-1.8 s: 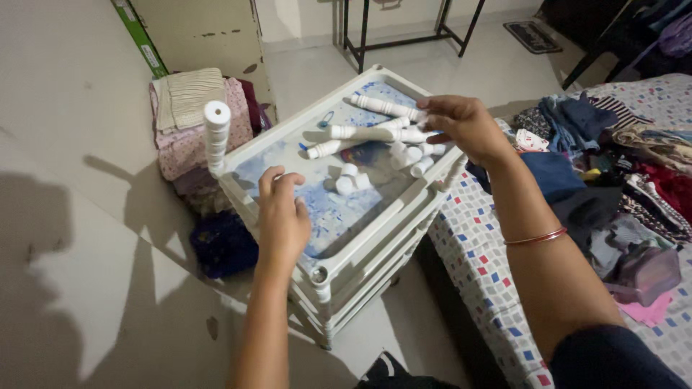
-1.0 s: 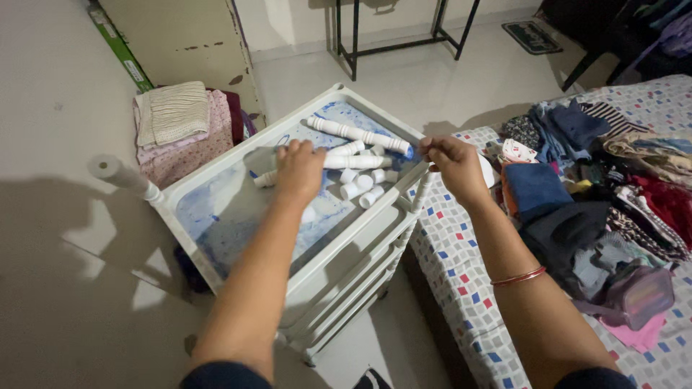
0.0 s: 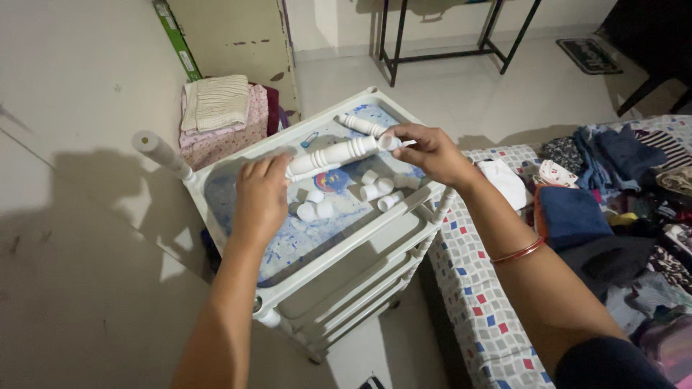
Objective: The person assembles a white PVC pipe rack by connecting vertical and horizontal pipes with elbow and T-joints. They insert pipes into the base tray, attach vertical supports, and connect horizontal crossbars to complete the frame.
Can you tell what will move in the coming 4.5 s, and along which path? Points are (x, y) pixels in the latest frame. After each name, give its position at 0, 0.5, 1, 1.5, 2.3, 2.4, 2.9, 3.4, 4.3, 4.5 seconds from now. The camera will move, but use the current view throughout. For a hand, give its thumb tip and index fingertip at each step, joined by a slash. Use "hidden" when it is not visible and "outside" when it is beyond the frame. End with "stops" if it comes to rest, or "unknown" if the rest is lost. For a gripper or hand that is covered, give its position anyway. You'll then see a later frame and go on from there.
white ribbed plastic pipe: (330, 157) (316, 179) (315, 183) (326, 139) (213, 222) (211, 229) (212, 240) (203, 239) (183, 248) (183, 248)
white three-way pipe connector: (315, 206) (315, 206) (315, 206) (315, 206) (315, 206) (315, 206) (315, 206) (315, 206) (297, 172) (291, 172)
left hand: (285, 182)/(290, 156) (278, 194)/(292, 171) (277, 203)/(292, 175) (280, 167)/(288, 130) (243, 309)/(236, 290) (265, 322)/(242, 298) (271, 321)/(238, 299) (279, 293)/(237, 277) (202, 268)/(184, 248) (190, 234)/(167, 213)
right hand: (394, 154)/(383, 138) (391, 168)/(379, 153) (385, 176)/(371, 160) (367, 183)/(369, 161) (249, 290)/(239, 270) (253, 296)/(243, 276) (253, 306)/(241, 283) (309, 245)/(297, 227) (318, 166)/(294, 152) (312, 156)/(284, 150)

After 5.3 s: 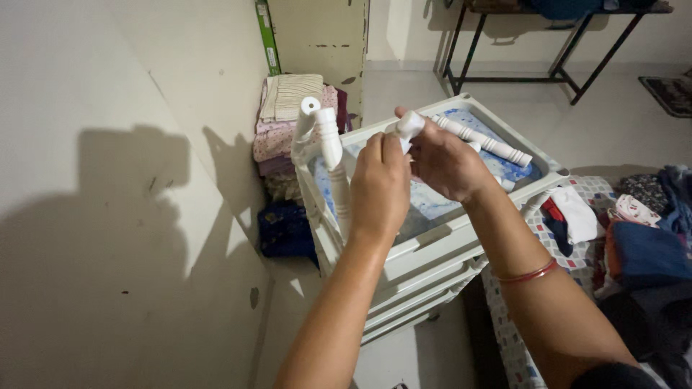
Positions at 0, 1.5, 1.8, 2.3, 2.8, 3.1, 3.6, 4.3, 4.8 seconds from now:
white ribbed plastic pipe: (337, 178) (313, 183) (323, 189) (333, 185) (334, 181) (341, 182) (351, 179) (361, 193) (344, 183)
white ribbed pipe with holed end: (305, 128) hidden hidden hidden (309, 101) (313, 102) (328, 108) (314, 110) (300, 112)
white three-way pipe connector: (407, 129) (310, 94) (322, 97) (312, 73) (328, 78) (334, 78) (340, 82) (333, 87) (328, 90)
left hand: (409, 156)/(397, 132) (284, 109)/(300, 101) (319, 127)/(311, 116) (328, 125)/(314, 113) (308, 113)/(303, 83) (328, 111)/(326, 81) (355, 106)/(349, 101) (355, 112)/(359, 98) (310, 110)/(307, 73)
right hand: (423, 127)/(397, 111) (305, 105)/(297, 93) (323, 64)/(305, 85) (302, 78)/(301, 73) (319, 85)/(317, 75) (322, 85)/(327, 77) (328, 106)/(342, 79) (340, 109)/(343, 88) (363, 83)/(364, 93)

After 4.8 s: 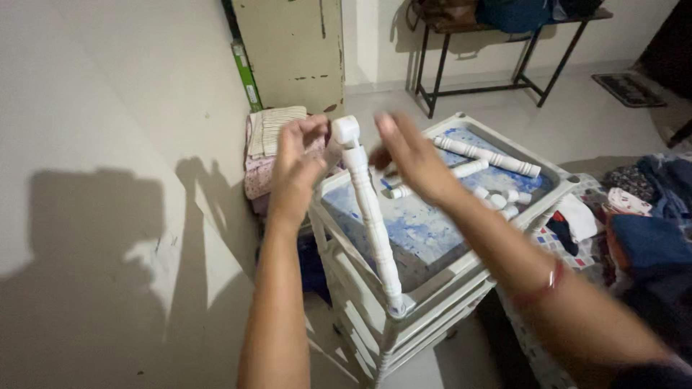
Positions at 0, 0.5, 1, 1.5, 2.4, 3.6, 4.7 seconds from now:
white tiered plastic rack with blue-stained top tray: (438, 236) (438, 236) (438, 236) (408, 235) (408, 251) (434, 257) (434, 257)
white ribbed plastic pipe: (488, 157) (488, 157) (488, 157) (488, 157) (488, 157) (488, 157) (481, 215)
white three-way pipe connector: (490, 199) (490, 199) (490, 199) (490, 199) (479, 254) (544, 237) (483, 232)
left hand: (329, 155)/(321, 119) (376, 114)/(358, 144) (323, 148)/(315, 127) (371, 292)/(322, 261) (438, 259)/(438, 237) (500, 244)/(502, 214) (448, 233)/(438, 204)
right hand: (381, 122)/(375, 130) (366, 199)/(361, 193) (375, 200)/(364, 181) (515, 170)/(530, 165) (547, 254)/(551, 233) (507, 213)/(487, 210) (474, 215)/(478, 201)

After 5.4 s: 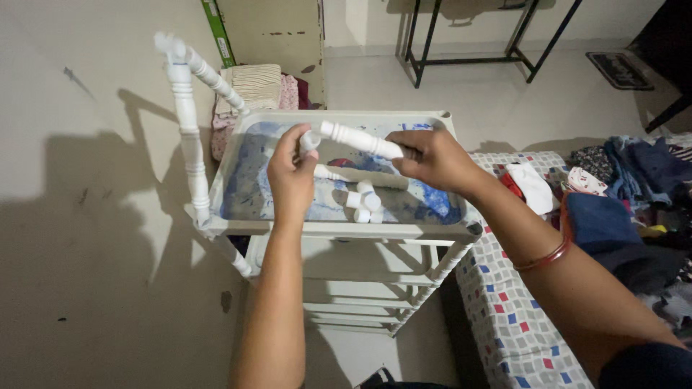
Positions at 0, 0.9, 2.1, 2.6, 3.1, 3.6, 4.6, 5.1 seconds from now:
white ribbed plastic pipe: (373, 145) (366, 151) (382, 118) (535, 64) (488, 72) (485, 76) (514, 68) (447, 108)
white three-way pipe connector: (309, 142) (313, 146) hidden (362, 140) hidden hidden hidden hidden
left hand: (317, 151)/(308, 125) (308, 157)/(319, 131) (305, 100)/(323, 118) (373, 139)/(354, 132) (357, 179)/(330, 162) (354, 173)/(332, 157) (344, 171)/(331, 151) (393, 179)/(373, 182)
right hand: (397, 166)/(388, 140) (397, 163)/(385, 139) (435, 87)/(407, 92) (458, 94)/(461, 80) (455, 95)/(460, 88) (449, 109)/(454, 100) (454, 91)/(445, 99) (410, 105)/(408, 106)

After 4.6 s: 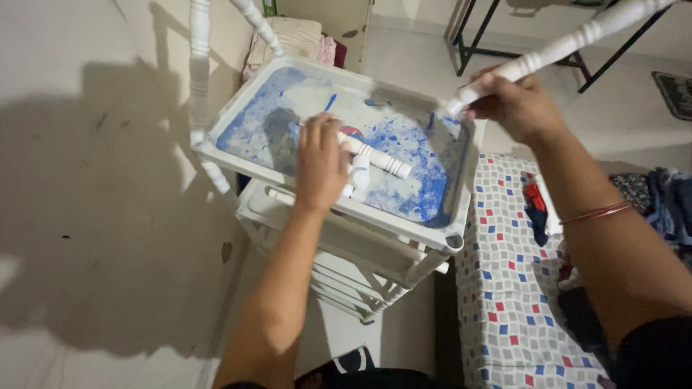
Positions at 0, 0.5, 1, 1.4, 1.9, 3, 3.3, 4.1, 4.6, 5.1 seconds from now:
white ribbed plastic pipe: (551, 52) (459, 69) (439, 64) (422, 73) (457, 10) (469, 39) (465, 70) (417, 78) (555, 42) (539, 63)
left hand: (351, 142)/(341, 119) (399, 159)/(378, 159) (397, 157)/(380, 148) (385, 164)/(372, 159) (396, 192)/(395, 196) (362, 111)/(370, 128) (361, 117)/(368, 132) (333, 127)/(358, 105) (369, 128)/(345, 110) (376, 134)/(348, 119)
right hand: (484, 76)/(473, 85) (432, 82)/(430, 83) (415, 78)/(422, 66) (377, 87)/(393, 98) outside/(445, 12) (427, 57)/(444, 45) (426, 74)/(435, 66) (402, 70)/(407, 81) (502, 71)/(521, 53) (498, 89)/(512, 76)

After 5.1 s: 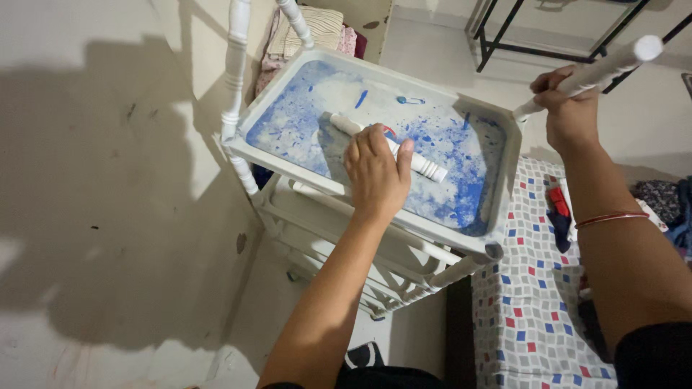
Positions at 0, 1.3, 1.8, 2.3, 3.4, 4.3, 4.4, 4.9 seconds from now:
white ribbed plastic pipe: (586, 78) (574, 85) (568, 92) (564, 114) stops
white ribbed plastic pipe: (389, 147) (389, 147) (389, 147) (389, 147) (389, 147) (389, 147) (389, 147) (403, 129)
white three-way pipe connector: hidden hidden hidden (383, 170) (383, 160) (348, 166) (355, 166) (340, 158)
white three-way pipe connector: hidden (393, 174) (393, 174) (403, 171) (405, 132) (400, 197) stops
left hand: (409, 143)/(380, 125) (386, 152)/(374, 126) (365, 146)/(358, 122) (386, 182)/(373, 176) (392, 163)/(380, 155) (345, 170)/(328, 149) (350, 170)/(332, 146) (342, 162)/(333, 145)
right hand: (536, 100)/(553, 88) (524, 111)/(539, 103) (532, 124)/(546, 101) (420, 182)/(391, 166) (417, 103)/(405, 118) (452, 157)/(456, 127) (453, 165)/(452, 137) (444, 152)/(451, 131)

